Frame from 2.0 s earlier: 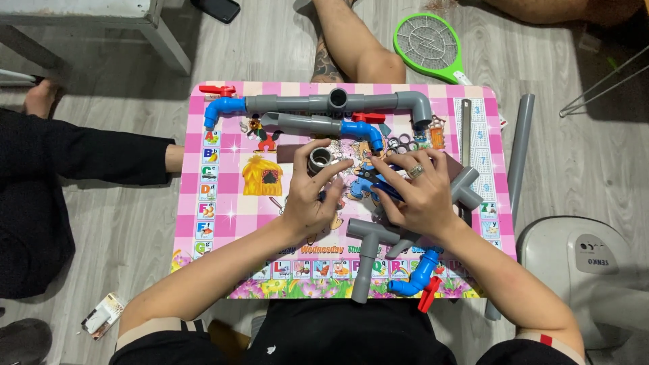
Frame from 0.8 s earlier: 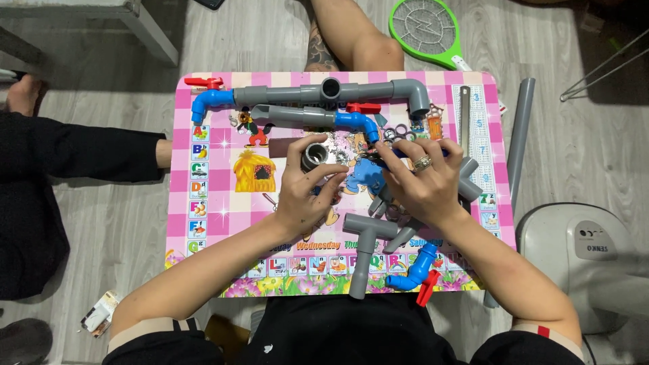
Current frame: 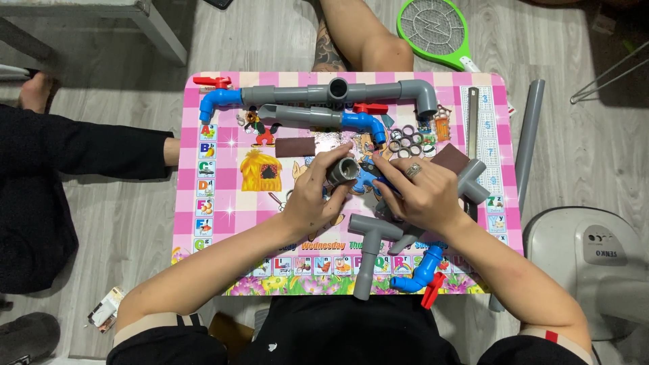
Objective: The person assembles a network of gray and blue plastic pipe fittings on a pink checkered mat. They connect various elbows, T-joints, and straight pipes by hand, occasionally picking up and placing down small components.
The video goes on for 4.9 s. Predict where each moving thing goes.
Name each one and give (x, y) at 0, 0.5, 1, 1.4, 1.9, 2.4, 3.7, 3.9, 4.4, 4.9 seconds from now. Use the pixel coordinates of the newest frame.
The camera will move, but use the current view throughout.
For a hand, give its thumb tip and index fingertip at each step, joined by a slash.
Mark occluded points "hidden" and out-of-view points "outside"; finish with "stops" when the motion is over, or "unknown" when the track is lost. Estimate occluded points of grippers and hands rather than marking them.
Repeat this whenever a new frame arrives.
short gray pipe fitting: (344, 171) (347, 177) (349, 178) (354, 179) (330, 173) (333, 193) (336, 183) (336, 182) (335, 182) hidden
blue-handled cutters: (379, 172) (380, 174) (382, 175) (394, 176) (392, 186) (394, 191) (404, 167) (404, 167) (403, 165) (398, 166)
left hand: (353, 181)/(347, 148) (355, 182)/(351, 158) (352, 180)/(356, 159) (363, 185)/(359, 160) (356, 176)/(372, 167) (357, 188)/(368, 186) (364, 185)/(366, 181) (353, 181)/(368, 172) stops
right hand: (379, 180)/(375, 156) (374, 178)/(368, 153) (377, 183)/(371, 161) (392, 180)/(385, 155) (385, 186)/(376, 164) (388, 197)/(373, 177) (396, 168)/(392, 144) (396, 168)/(392, 144) (396, 165)/(392, 143) (391, 168)/(389, 146)

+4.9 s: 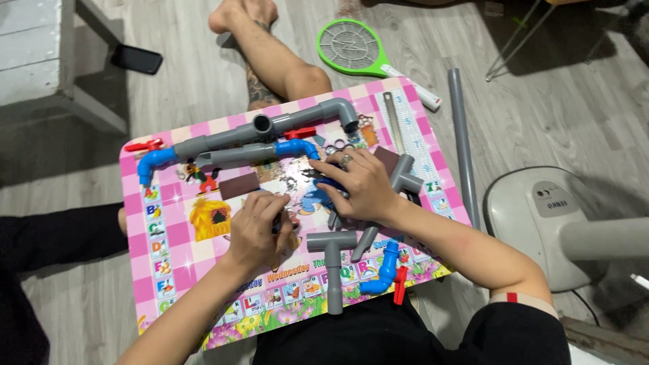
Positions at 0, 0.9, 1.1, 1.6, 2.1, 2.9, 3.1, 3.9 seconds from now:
blue-handled cutters: (324, 179) (323, 187) (322, 191) (328, 190) (325, 192) (319, 194) (322, 190) (326, 184)
left hand: (287, 211)/(291, 192) (280, 221)/(286, 202) (266, 223)/(274, 204) (274, 221)/(269, 206) (276, 227)/(270, 207) (277, 227)/(253, 224) (271, 228)/(252, 219) (259, 251)/(249, 240)
right hand: (318, 184)/(311, 164) (315, 191)/(304, 171) (310, 191)/(298, 174) (322, 191)/(308, 173) (320, 192)/(304, 175) (307, 195)/(296, 178) (310, 192)/(300, 175) (316, 185)/(308, 169)

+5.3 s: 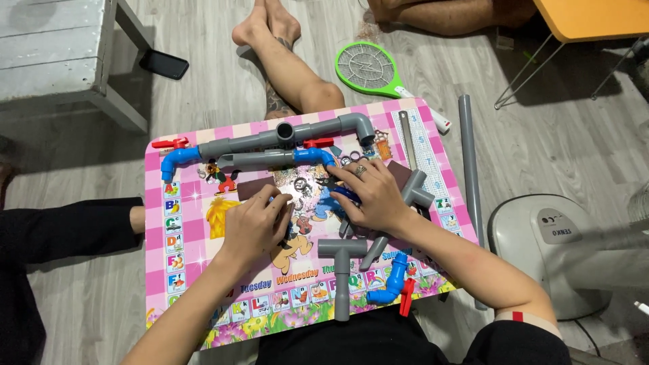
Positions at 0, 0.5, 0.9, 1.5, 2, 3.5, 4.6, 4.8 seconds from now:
blue-handled cutters: (340, 188) (338, 186) (339, 186) (321, 193) (328, 189) (334, 184) (329, 191) (325, 192)
right hand: (330, 191)/(328, 169) (331, 190)/(329, 171) (332, 185)/(330, 175) (317, 197)/(311, 186) (323, 190)/(318, 177) (332, 185)/(329, 174) (325, 194)/(319, 180) (322, 195)/(316, 181)

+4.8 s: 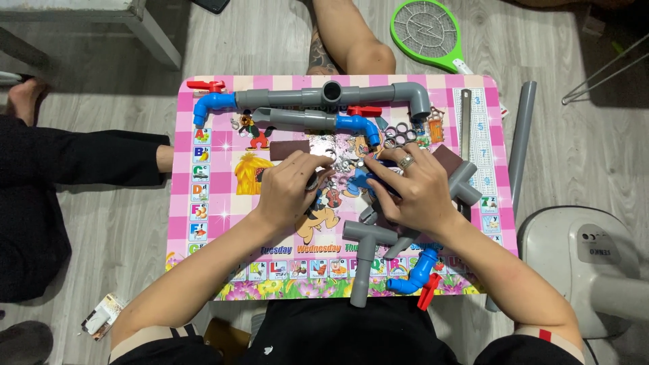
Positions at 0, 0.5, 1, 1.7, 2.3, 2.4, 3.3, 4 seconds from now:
short gray pipe fitting: (312, 180) (310, 184) (319, 190) (322, 187) (325, 188) (327, 189) (324, 188) (320, 186)
blue-handled cutters: (373, 173) (370, 176) (381, 183) (383, 177) (384, 180) (385, 182) (375, 186) (382, 181)
left hand: (330, 167)/(330, 163) (336, 172)/(334, 169) (344, 178)/(348, 175) (349, 175)/(349, 172) (356, 180)/(351, 176) (358, 182)/(353, 177) (345, 184)/(348, 174) (344, 184)/(352, 174)
right hand: (369, 176)/(365, 159) (367, 181)/(360, 165) (377, 186)/(370, 169) (380, 186)/(372, 169) (381, 190)/(372, 172) stops

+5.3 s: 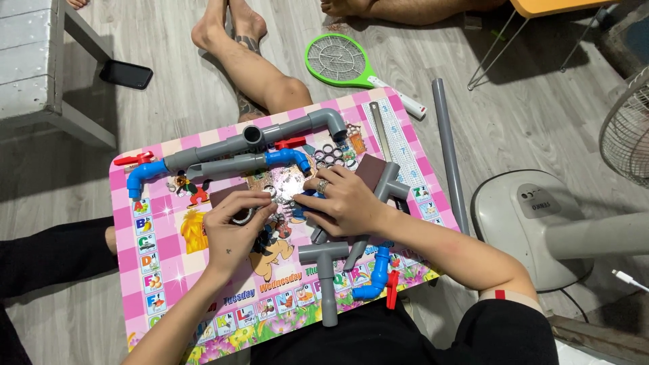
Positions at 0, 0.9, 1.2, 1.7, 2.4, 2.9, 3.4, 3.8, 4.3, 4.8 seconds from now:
short gray pipe fitting: (241, 215) (239, 213) (240, 215) (240, 216) (260, 230) (263, 241) (266, 240) (266, 237) stops
blue-handled cutters: (307, 200) (309, 197) (310, 196) (310, 197) (314, 194) stops
small cut pipe ring: (274, 200) (273, 200) (274, 201) (273, 202) (292, 220) (296, 226) hidden hidden hidden hidden
left hand: (276, 204)/(272, 204) (274, 206)/(266, 200) (278, 207)/(268, 202) (274, 204)/(268, 201) (288, 222)/(292, 224) (295, 229)/(292, 238) (295, 228)/(295, 233) (294, 225)/(295, 231) (305, 228)/(292, 223) (301, 226)/(294, 223)
right hand: (303, 211)/(294, 199) (305, 207)/(298, 194) (305, 208)/(298, 194) (304, 209)/(298, 196) (297, 235)/(290, 213) (297, 227)/(292, 223) (302, 223)/(300, 221) (302, 219)/(297, 217) stops

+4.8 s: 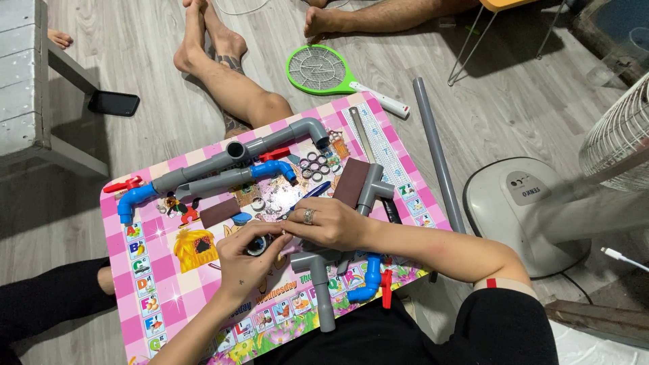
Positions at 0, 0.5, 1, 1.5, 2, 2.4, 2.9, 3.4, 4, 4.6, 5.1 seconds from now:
right hand: (289, 228)/(284, 224) (287, 227)/(285, 225) (285, 233)/(284, 228) (285, 233)/(281, 231) (291, 224)/(278, 231) (283, 229)/(280, 227) (278, 239)/(292, 227) (280, 232)/(290, 227) (285, 228)/(280, 233) stops

